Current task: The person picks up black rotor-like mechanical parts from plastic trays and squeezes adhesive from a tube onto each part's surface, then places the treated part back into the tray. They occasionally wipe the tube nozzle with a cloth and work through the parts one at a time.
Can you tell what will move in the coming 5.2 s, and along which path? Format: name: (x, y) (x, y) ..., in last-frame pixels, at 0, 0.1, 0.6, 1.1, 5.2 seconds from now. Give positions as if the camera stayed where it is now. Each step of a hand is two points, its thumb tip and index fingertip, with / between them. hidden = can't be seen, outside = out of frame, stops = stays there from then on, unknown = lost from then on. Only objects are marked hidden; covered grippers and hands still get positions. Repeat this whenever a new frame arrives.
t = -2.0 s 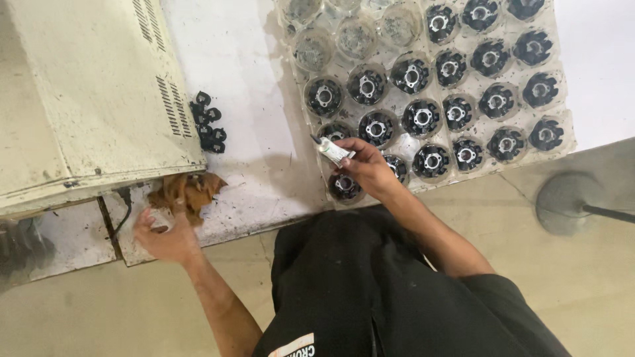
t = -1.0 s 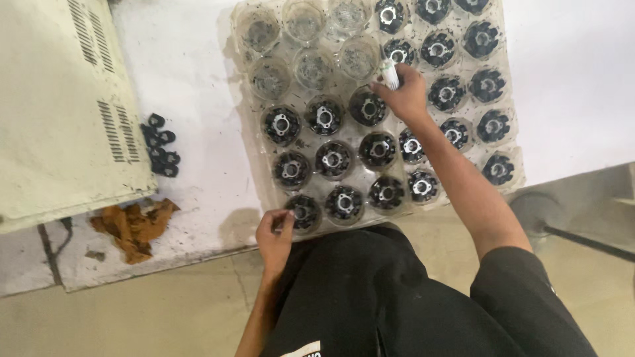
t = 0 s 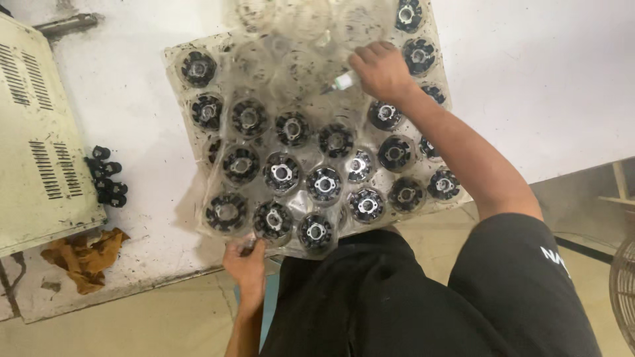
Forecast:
white and blue adhesive tube: (343, 81) (399, 81) (612, 31) hidden (309, 250)
half-filled clear plastic tray: (297, 99) (342, 93) (548, 51) (528, 59) hidden
left hand: (265, 239)/(256, 236) (285, 224)/(276, 221) (489, 174)/(480, 168) (499, 186)/(490, 189) unknown
right hand: (361, 67)/(353, 59) (419, 70)/(414, 59) (610, 30)/(613, 19) (544, 19)/(558, 5) (316, 259)/(317, 246)

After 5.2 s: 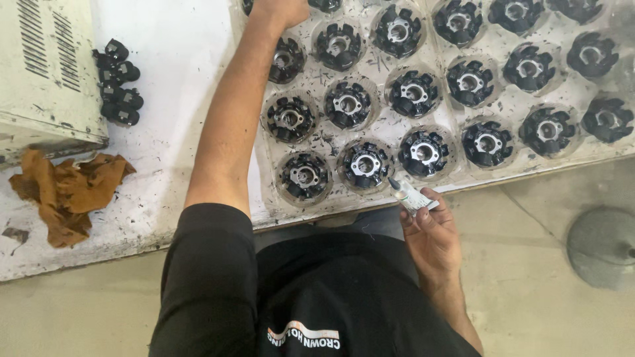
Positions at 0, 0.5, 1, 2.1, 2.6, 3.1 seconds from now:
white and blue adhesive tube: (412, 197) (420, 196) (435, 200) (397, 240) (394, 247) (398, 247)
black rotor part: hidden hidden hidden (289, 223) (301, 219) (301, 215)
right hand: (425, 211)/(425, 192) (431, 209)/(431, 191) (443, 216)/(448, 194) (408, 249)/(430, 253) (405, 254)/(424, 265) (411, 255)/(428, 269)

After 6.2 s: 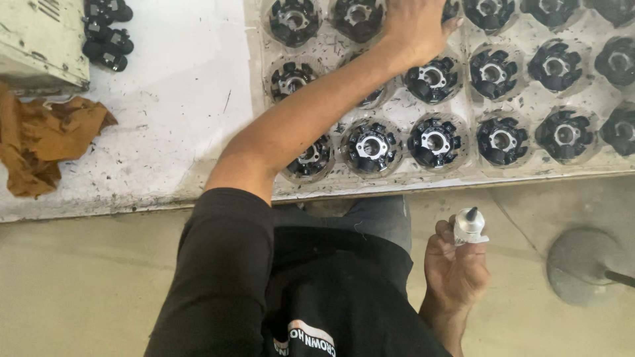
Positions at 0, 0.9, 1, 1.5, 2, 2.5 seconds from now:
white and blue adhesive tube: (469, 226) (393, 248) (391, 252) (386, 245) (388, 246) (394, 238)
black rotor part: hidden (298, 183) (294, 191) (298, 197) (304, 185) (305, 182)
left hand: (462, 22)/outside (270, 189)/(302, 154) (278, 201)/(308, 169) (300, 203)/(320, 170) (297, 191)/(319, 166) (265, 171)/(298, 155)
right hand: (471, 252)/(471, 222) (409, 264)/(434, 265) (400, 266)/(428, 268) (395, 254)/(415, 265) (397, 256)/(414, 266) (408, 252)/(429, 260)

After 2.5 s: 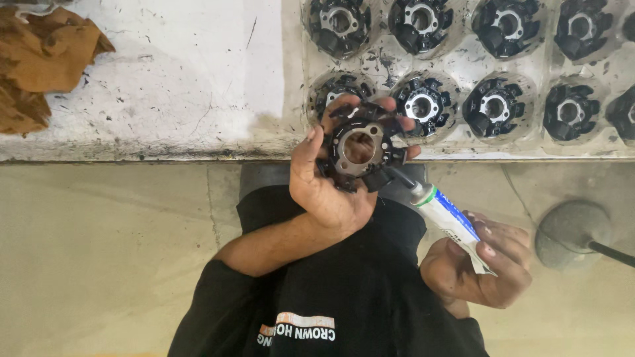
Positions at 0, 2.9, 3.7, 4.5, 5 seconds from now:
white and blue adhesive tube: (446, 216) (474, 155) (408, 232) (404, 235) (413, 225)
black rotor part: hidden hidden (320, 172) (328, 171) (324, 159)
right hand: (462, 234)/(485, 244) (474, 177)/(498, 164) (419, 245)/(446, 253) (410, 245)/(431, 261) (427, 243)/(449, 255)

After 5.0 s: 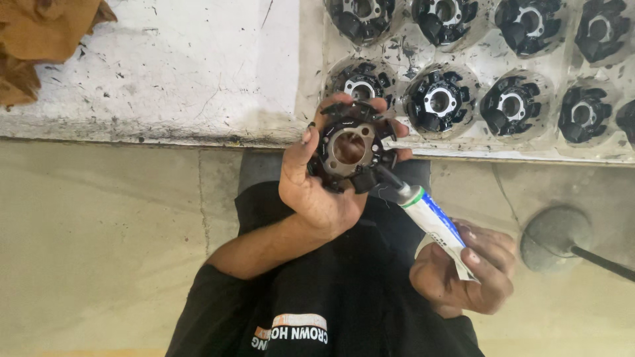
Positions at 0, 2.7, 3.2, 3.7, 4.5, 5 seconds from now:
white and blue adhesive tube: (434, 221) (502, 168) (436, 207) (432, 233) (433, 231) (450, 228)
black rotor part: hidden outside (374, 134) (377, 177) (381, 160) (372, 150)
left hand: (306, 134)/(349, 109) outside (356, 147)/(386, 106) (383, 195)/(401, 152) (377, 173)/(398, 141) (331, 131)/(375, 114)
right hand: (448, 239)/(472, 253) (503, 189)/(523, 176) (453, 219)/(476, 223) (443, 244)/(467, 260) (440, 240)/(464, 258) (465, 250)/(487, 254)

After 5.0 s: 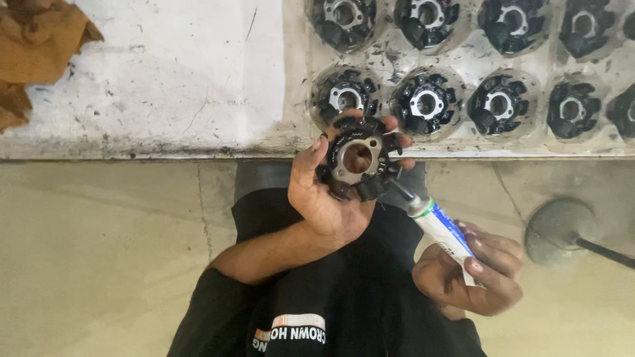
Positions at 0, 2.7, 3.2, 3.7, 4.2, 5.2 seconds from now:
white and blue adhesive tube: (442, 230) (474, 172) (473, 174) (493, 176) (463, 162) (426, 228)
black rotor part: hidden hidden hidden outside (440, 163) (350, 173)
right hand: (456, 252)/(479, 255) (487, 182)/(508, 183) (488, 188)/(502, 184) (507, 196)/(522, 185) (486, 184)/(499, 165) (432, 235)/(464, 257)

